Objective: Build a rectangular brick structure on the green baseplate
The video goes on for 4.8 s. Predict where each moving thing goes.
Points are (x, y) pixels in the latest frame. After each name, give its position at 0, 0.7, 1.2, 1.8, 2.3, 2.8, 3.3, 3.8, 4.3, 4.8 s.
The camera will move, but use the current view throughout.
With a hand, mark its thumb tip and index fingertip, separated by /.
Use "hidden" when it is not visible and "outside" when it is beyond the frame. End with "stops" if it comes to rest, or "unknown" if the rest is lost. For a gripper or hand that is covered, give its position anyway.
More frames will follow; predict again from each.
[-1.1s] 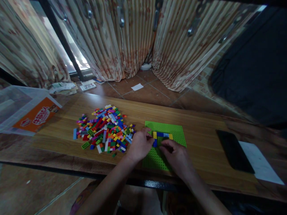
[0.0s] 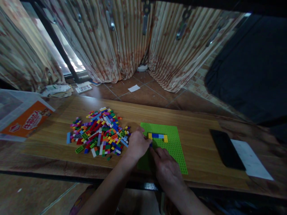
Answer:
left hand: (149, 141)/(145, 132) (148, 137)/(148, 133) (151, 145)/(148, 132) (151, 146)/(145, 131) (150, 145)/(147, 132) (145, 140)/(145, 135) (82, 124)/(85, 123) (69, 144)/(78, 136) (76, 141)/(80, 136) (83, 132)/(85, 132)
right hand: (159, 160)/(149, 149) (177, 141)/(173, 138) (176, 140)/(171, 138) (171, 140)/(165, 137) (174, 136)/(169, 134) (163, 138)/(160, 136) (156, 141)/(155, 138) (152, 144)/(149, 141) (150, 145)/(148, 141) (151, 143)/(149, 140)

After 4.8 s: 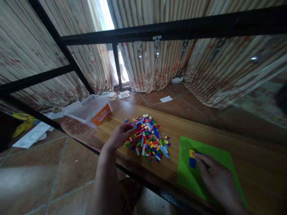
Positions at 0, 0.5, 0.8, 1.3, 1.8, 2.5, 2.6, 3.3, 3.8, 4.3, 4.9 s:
gray brick: (135, 127) (197, 157) (202, 172) (195, 170) (194, 168) (192, 167) (192, 167) (194, 168) (196, 170) stops
left hand: (136, 130)/(136, 131) (200, 155)/(197, 161) (205, 166)/(201, 175) (187, 160)/(188, 165) (190, 163)/(191, 169) (190, 163)/(188, 166) (189, 163)/(188, 165) (190, 161)/(188, 167) (196, 165)/(187, 166) (196, 166)/(189, 166) (189, 155)/(185, 159)
right hand: (197, 159)/(192, 155) (207, 166)/(202, 155) (207, 177)/(202, 171) (201, 175)/(197, 172) (200, 173)/(195, 168) (199, 171)/(194, 169) (198, 171)/(193, 169) (203, 175)/(199, 164) (235, 167)/(227, 164) (230, 164)/(220, 161) (216, 162)/(210, 160)

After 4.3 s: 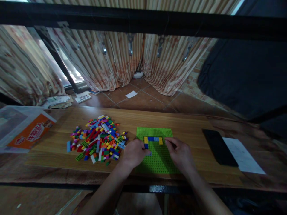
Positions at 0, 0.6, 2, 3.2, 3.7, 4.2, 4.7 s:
long red brick: hidden hidden hidden (147, 145) (147, 143) (145, 149) (121, 152)
small yellow brick: hidden hidden hidden (151, 141) (152, 140) (149, 142) (128, 152)
left hand: (149, 151)/(145, 153) (139, 145)/(138, 150) (91, 138)/(92, 133) (148, 148)/(152, 146) (147, 147)/(150, 145) (146, 147)/(148, 150) (121, 152)/(121, 155)
right hand: (167, 140)/(163, 140) (159, 143)/(158, 142) (155, 146)/(154, 144) (151, 142)/(150, 142) (150, 142)/(150, 143) (148, 143)/(147, 147) (130, 153)/(129, 153)

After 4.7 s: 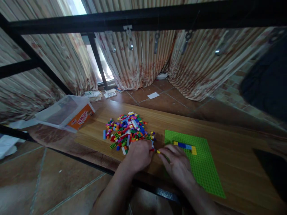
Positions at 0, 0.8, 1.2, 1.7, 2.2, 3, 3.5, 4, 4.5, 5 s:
long red brick: (152, 150) (145, 152) stops
dark green brick: hidden hidden hidden hidden hidden (131, 136) (142, 137) (134, 133) hidden hidden
long white brick: hidden hidden hidden hidden hidden (136, 136) (141, 141) (142, 140) (144, 142) hidden
left hand: (151, 150)/(150, 153) (146, 137)/(144, 141) (98, 120)/(96, 125) (101, 121)/(101, 126) (114, 139)/(115, 134) (130, 135)/(129, 140) (143, 137)/(141, 143) (140, 131)/(139, 136) (138, 127)/(138, 133) (148, 132)/(149, 142)
right hand: (160, 154)/(158, 153) (158, 154)/(157, 152) (136, 158)/(134, 155) (126, 153)/(125, 151) (130, 152)/(128, 151) (142, 142)/(142, 134) (145, 138)/(143, 137) (145, 139)/(144, 139) (148, 141)/(147, 135) (147, 140)/(146, 134)

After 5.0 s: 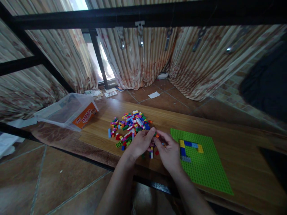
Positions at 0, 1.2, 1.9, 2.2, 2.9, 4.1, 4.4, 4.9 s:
dark green brick: hidden (148, 135) (150, 137) (151, 138) (147, 134) (196, 160) stops
orange brick: (157, 136) (157, 136) hidden hidden hidden (147, 137) stops
left hand: (157, 130)/(157, 140) (151, 128)/(153, 131) (157, 135)/(154, 139) (154, 135)/(152, 137) (149, 135)/(150, 131) (182, 150)/(184, 150) (187, 153)/(185, 149) (190, 156)/(180, 143)
right hand: (155, 138)/(154, 132) (155, 138)/(154, 133) (151, 141)/(149, 135) (154, 139)/(149, 133) (154, 139)/(151, 132) (199, 163)/(195, 159) (197, 162)/(192, 159) (196, 162)/(192, 162)

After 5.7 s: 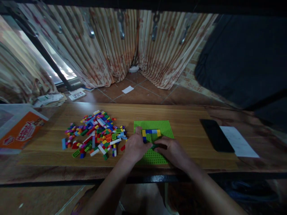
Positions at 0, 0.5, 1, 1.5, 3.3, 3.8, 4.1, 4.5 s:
left hand: (150, 145)/(142, 131) (137, 131)/(137, 128) (102, 119)/(103, 120) (81, 120)/(82, 122) unknown
right hand: (156, 150)/(153, 146) (167, 130)/(165, 130) (147, 139)/(145, 138) (115, 171)/(113, 176) (114, 164)/(110, 166) (113, 165)/(110, 167) stops

